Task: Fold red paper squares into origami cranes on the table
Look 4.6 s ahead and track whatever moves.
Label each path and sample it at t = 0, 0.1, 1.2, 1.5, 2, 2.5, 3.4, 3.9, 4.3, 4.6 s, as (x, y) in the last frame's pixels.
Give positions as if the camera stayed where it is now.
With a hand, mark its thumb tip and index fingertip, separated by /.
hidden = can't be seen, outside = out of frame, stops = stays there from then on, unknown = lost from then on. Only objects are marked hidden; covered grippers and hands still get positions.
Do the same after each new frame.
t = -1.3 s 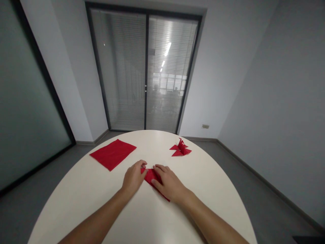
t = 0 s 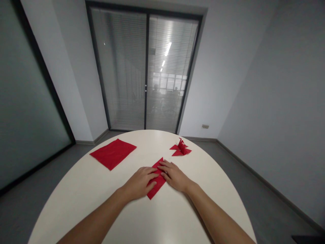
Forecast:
folded red paper: (157, 179) (157, 178) (156, 169) (156, 167) (156, 167) (155, 168) (157, 168) (157, 170) stops
left hand: (155, 181)/(161, 176) (156, 183)/(162, 176) (155, 181)/(157, 179) (155, 183)/(157, 176) (149, 170)/(152, 166) (148, 168)/(150, 160) (153, 176)/(158, 173) (155, 180)/(157, 168) (154, 176)/(154, 166) (158, 179)/(160, 170)
right hand: (163, 174)/(157, 168) (163, 173)/(157, 168) (162, 183)/(158, 174) (161, 176)/(159, 175) (162, 175)/(161, 176) (161, 172)/(161, 176) (161, 175)/(155, 173) (161, 178)/(156, 173) (159, 178)/(158, 164) (159, 178)/(159, 164)

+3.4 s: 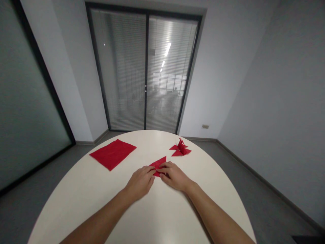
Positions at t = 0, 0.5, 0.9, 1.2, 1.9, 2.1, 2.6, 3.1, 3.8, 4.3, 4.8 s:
folded red paper: (157, 167) (157, 170) (156, 170) (159, 171) (157, 171) (155, 171) (154, 170) (155, 169) (156, 179) (154, 174) (155, 173)
left hand: (153, 176)/(158, 173) (155, 180)/(157, 168) (154, 176)/(154, 166) (158, 179)/(160, 170) (155, 176)/(156, 166) (151, 174)/(150, 163) (146, 170)/(146, 158) (153, 174)/(153, 170) (147, 176)/(156, 176) (154, 181)/(158, 172) (152, 179)/(158, 173)
right hand: (161, 175)/(155, 173) (161, 178)/(156, 173) (159, 178)/(158, 164) (159, 178)/(159, 164) (155, 180)/(158, 164) (156, 176)/(158, 164) (159, 173)/(160, 163) (163, 170)/(162, 165) (166, 178)/(155, 173) (161, 179)/(155, 172) (161, 176)/(158, 172)

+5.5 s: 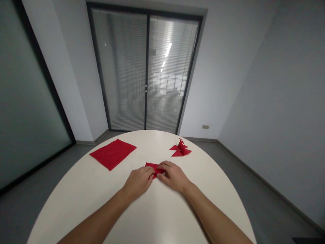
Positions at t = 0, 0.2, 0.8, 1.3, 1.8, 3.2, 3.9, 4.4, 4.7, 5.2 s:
left hand: (152, 175)/(157, 174) (152, 174)/(156, 174) (148, 170)/(152, 168) (144, 164)/(149, 160) (143, 164)/(148, 162) (153, 181)/(158, 172) (153, 182)/(158, 172) (154, 180)/(156, 170) (148, 179)/(155, 170) (151, 178)/(156, 174)
right hand: (159, 175)/(157, 171) (163, 174)/(157, 169) (164, 170)/(160, 157) (159, 171)/(159, 154) (161, 172)/(153, 164) (159, 176)/(157, 165) unknown

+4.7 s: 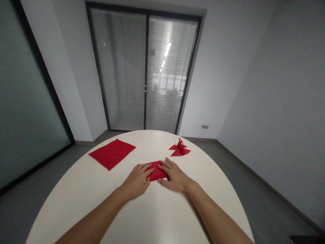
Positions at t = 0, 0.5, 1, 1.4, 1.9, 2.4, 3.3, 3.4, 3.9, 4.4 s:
left hand: (148, 178)/(155, 170) (150, 177)/(155, 174) (149, 176)/(153, 173) (149, 176)/(152, 173) (149, 173)/(152, 174) (149, 176)/(158, 172) (154, 183)/(160, 180) stops
right hand: (158, 183)/(158, 165) (161, 183)/(160, 166) (163, 181)/(160, 168) (163, 174)/(161, 176) (165, 171)/(161, 166) (166, 170)/(162, 164) (162, 176)/(160, 170) (161, 176)/(160, 170) (168, 170)/(161, 168) (162, 173)/(159, 168)

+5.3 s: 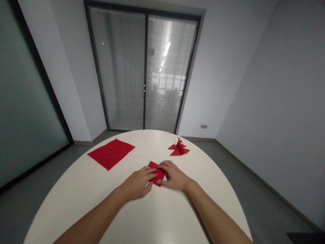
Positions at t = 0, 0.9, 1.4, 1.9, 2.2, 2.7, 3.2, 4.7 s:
left hand: (152, 182)/(161, 176) (151, 183)/(160, 178) (150, 184)/(160, 177) (150, 183)/(160, 177) (150, 184)/(159, 177) (150, 183)/(159, 177) (149, 185)/(155, 173) (146, 172)/(152, 166)
right hand: (158, 183)/(156, 168) (161, 182)/(156, 171) (161, 174)/(157, 171) (162, 175)/(158, 167) (162, 176)/(158, 167) (161, 179)/(161, 180) (160, 179)/(159, 178) (161, 174)/(154, 172)

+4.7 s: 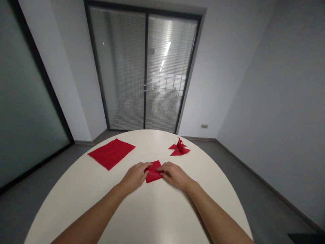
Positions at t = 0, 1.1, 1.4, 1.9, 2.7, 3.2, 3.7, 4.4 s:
left hand: (147, 171)/(152, 166) (147, 170)/(152, 171) (147, 169)/(151, 172) (151, 178)/(155, 172) (150, 177)/(157, 170) (150, 178)/(157, 169) (149, 179)/(157, 170) (149, 181)/(159, 171)
right hand: (162, 174)/(155, 172) (166, 179)/(157, 176) (166, 180)/(159, 180) (165, 180)/(159, 180) (161, 185)/(153, 176) (162, 185)/(158, 182) (162, 185)/(161, 187) (162, 174)/(157, 172)

